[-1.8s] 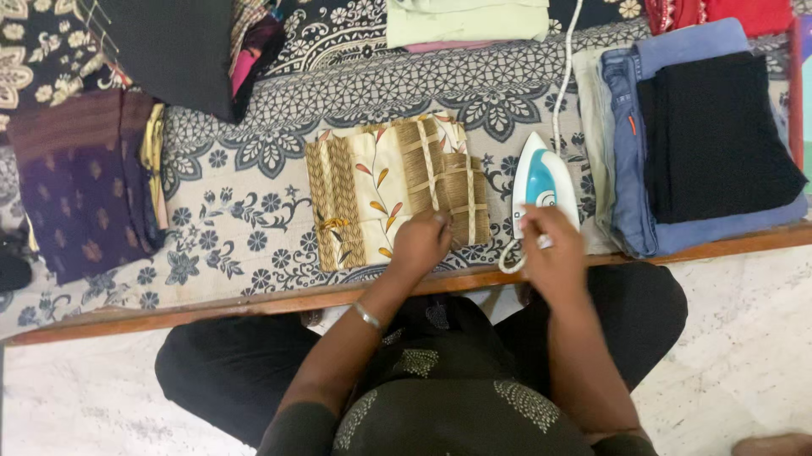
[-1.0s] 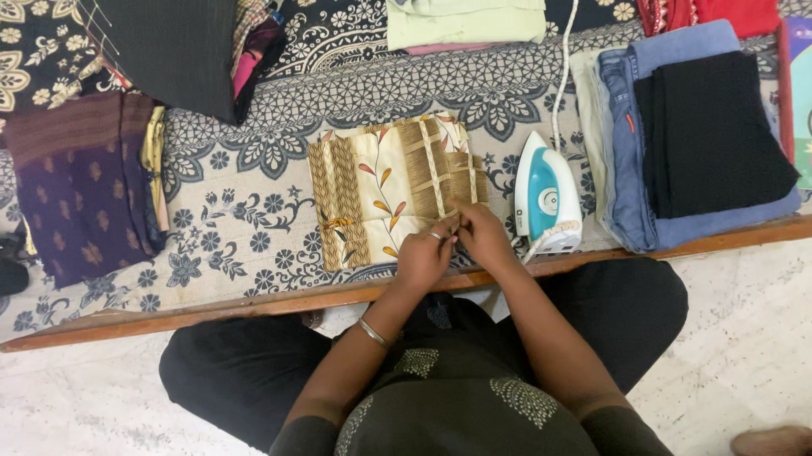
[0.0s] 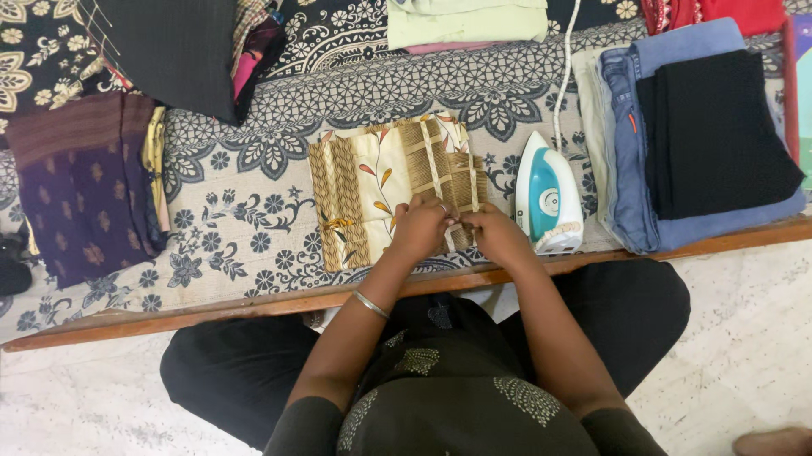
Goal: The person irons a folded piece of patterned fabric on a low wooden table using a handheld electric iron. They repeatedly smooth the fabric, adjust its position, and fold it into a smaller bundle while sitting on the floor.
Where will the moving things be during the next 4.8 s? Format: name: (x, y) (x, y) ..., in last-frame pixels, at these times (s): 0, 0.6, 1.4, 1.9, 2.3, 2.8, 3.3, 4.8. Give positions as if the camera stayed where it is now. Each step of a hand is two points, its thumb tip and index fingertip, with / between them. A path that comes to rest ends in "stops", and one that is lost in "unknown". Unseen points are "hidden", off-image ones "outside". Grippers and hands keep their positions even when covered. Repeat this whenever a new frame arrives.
white and teal electric iron: (547, 191) (539, 191) (373, 230) (383, 226) (387, 192) (420, 208) (424, 187) (516, 158)
left hand: (451, 222)/(453, 218) (419, 223)/(420, 219) (314, 232)/(314, 224) (327, 240)/(318, 208) (330, 241)/(321, 209) (334, 242)/(325, 211) (335, 243)/(325, 212) (413, 140)/(421, 140)
right hand: (479, 232)/(460, 220) (532, 197)/(549, 175) (381, 241)/(376, 208) (389, 236)/(381, 198) (390, 190)/(386, 153) (427, 212)/(426, 172) (427, 181)/(427, 141) (518, 161)/(531, 126)

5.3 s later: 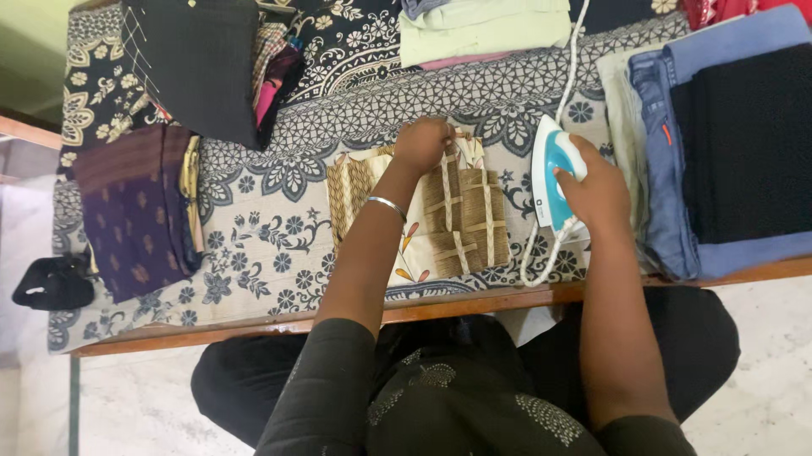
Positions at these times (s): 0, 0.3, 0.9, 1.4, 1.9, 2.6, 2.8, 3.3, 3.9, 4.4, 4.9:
white and teal electric iron: (557, 175) (555, 174) (551, 177) (552, 178) (554, 177) (550, 195) (493, 217) (441, 194) (431, 225) (409, 214) (410, 185)
folded brown and cream patterned fabric: (417, 212) (414, 209) (411, 211) (410, 211) (394, 202) stops
left hand: (440, 146)/(447, 150) (455, 209)/(461, 206) (456, 202)/(465, 202) (460, 243)/(454, 235) (468, 234)/(466, 219) (472, 288)/(472, 260) (453, 291)/(456, 263) (439, 291)/(444, 268) (445, 294)/(443, 280) (354, 207)/(350, 183) (346, 197)/(339, 171)
right hand: (557, 171)/(573, 135) (554, 172)/(570, 136) (552, 174)/(568, 139) (552, 173)/(570, 136) (554, 173)/(575, 136) (549, 194)/(573, 154) (505, 230)/(514, 188) (448, 183)/(450, 152) (434, 216)/(435, 182) (408, 207)/(413, 174) (412, 177)/(417, 146)

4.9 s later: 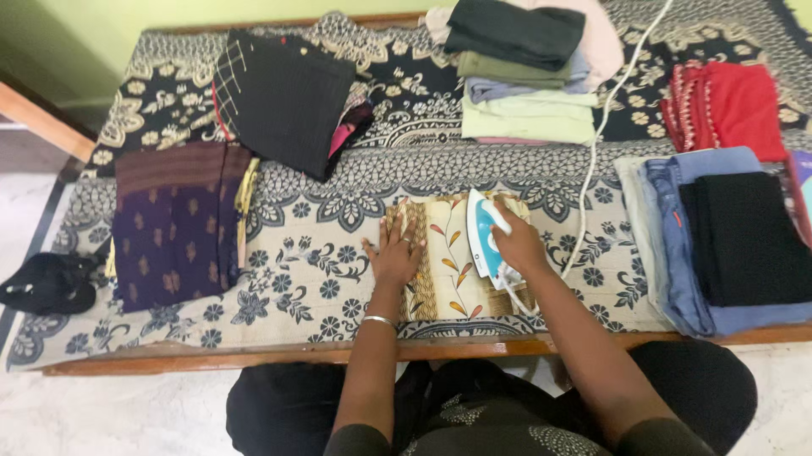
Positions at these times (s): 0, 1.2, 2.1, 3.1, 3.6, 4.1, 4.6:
white and teal electric iron: (488, 237) (452, 250) (407, 267) (392, 254) (402, 252) (410, 214) (589, 233)
left hand: (419, 241)/(412, 218) (416, 314)/(414, 302) (419, 322)/(414, 295) (424, 343)/(412, 301) (411, 343)/(411, 316) (414, 313)/(413, 303) (395, 277)/(398, 274)
right hand: (494, 230)/(499, 206) (463, 239)/(465, 210) (436, 264)/(438, 233) (419, 249)/(418, 221) (421, 239)/(423, 209) (426, 203)/(429, 178) (611, 232)/(622, 203)

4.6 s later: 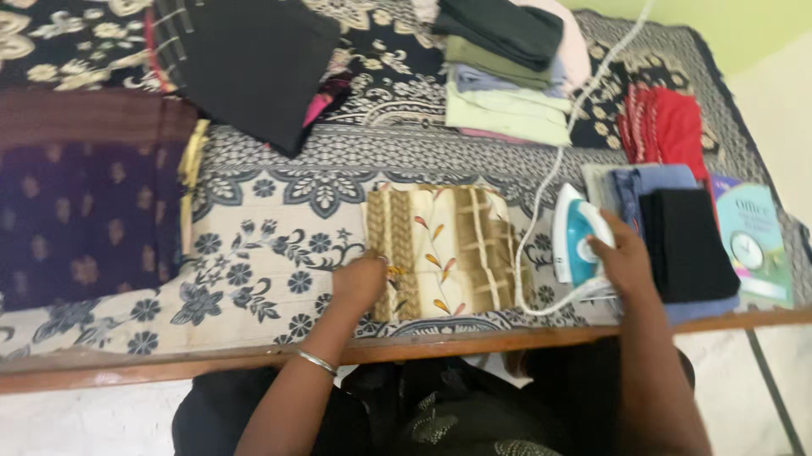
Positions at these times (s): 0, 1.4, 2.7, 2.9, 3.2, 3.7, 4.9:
white and teal electric iron: (580, 241) (598, 260) stops
folded brown and cream patterned fabric: (440, 252) (468, 253) (565, 339) (575, 363) (600, 403) (618, 409) (482, 334)
left hand: (375, 273)/(377, 270) (518, 312)/(539, 307) (468, 297)/(457, 259) (453, 344)/(437, 319) (456, 390)/(453, 345) (499, 412)/(493, 374) (393, 289)/(387, 268)
right hand: (591, 239)/(601, 212) (582, 323)/(585, 302) (609, 303)/(578, 271) (619, 318)/(574, 294) (627, 348)/(570, 317) (650, 364)/(580, 342) (578, 258)/(560, 235)

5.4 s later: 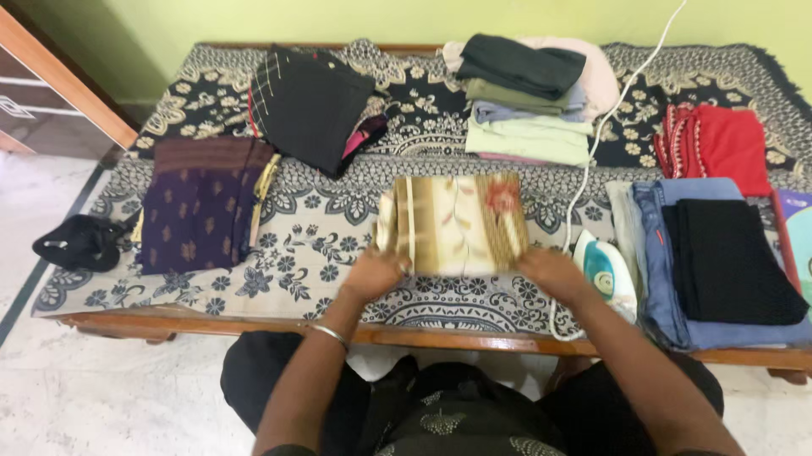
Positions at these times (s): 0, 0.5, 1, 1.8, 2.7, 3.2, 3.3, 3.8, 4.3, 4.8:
white and teal electric iron: (604, 272) (604, 272) (604, 272) (604, 272) (571, 279) (456, 273) (460, 269) (511, 274) (528, 260) (529, 287)
folded brown and cream patterned fabric: (453, 225) (453, 251) (456, 261) (459, 263) (456, 253) stops
left hand: (401, 267)/(408, 261) (409, 304)/(414, 292) (417, 312)/(413, 294) (411, 216)/(408, 213) (437, 329)/(432, 307) (433, 324)/(426, 315) (432, 322)/(427, 316) (451, 289)/(444, 279) (451, 292)/(433, 263) (447, 295)/(428, 267)
right hand: (526, 269)/(514, 264) (521, 307)/(510, 298) (525, 293)/(527, 282) (511, 222)/(514, 212) (585, 301)/(593, 282) (462, 272)/(466, 242) (466, 269)/(469, 237) (522, 278)/(533, 248) (536, 262)/(550, 234) (540, 294)/(553, 258)

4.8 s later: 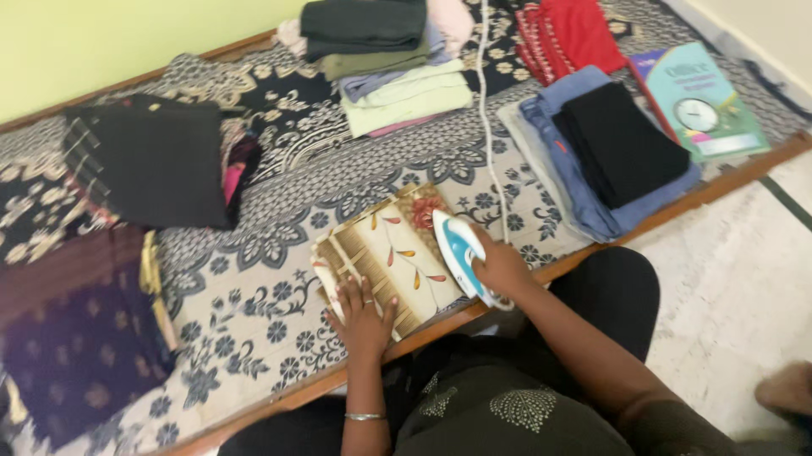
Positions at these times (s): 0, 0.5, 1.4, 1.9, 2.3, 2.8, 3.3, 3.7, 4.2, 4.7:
white and teal electric iron: (464, 256) (468, 249) (432, 268) (384, 257) (373, 272) (355, 262) (372, 278) (361, 264) (366, 287) (328, 255)
left hand: (394, 299)/(363, 279) (389, 303)/(358, 281) (385, 315)/(356, 287) (385, 314)/(350, 286) (370, 315)/(343, 288) (382, 319)/(337, 278) (360, 322)/(337, 284) (360, 324)/(352, 307) (354, 316)/(332, 293) (350, 315)/(336, 296)
right hand: (477, 260)/(475, 221) (475, 246)/(474, 211) (442, 269)/(426, 235) (390, 250)/(381, 221) (378, 266)/(365, 241) (364, 257)/(353, 232) (378, 278)/(371, 247) (368, 262)/(362, 235) (375, 287)/(368, 255) (331, 251)/(326, 222)

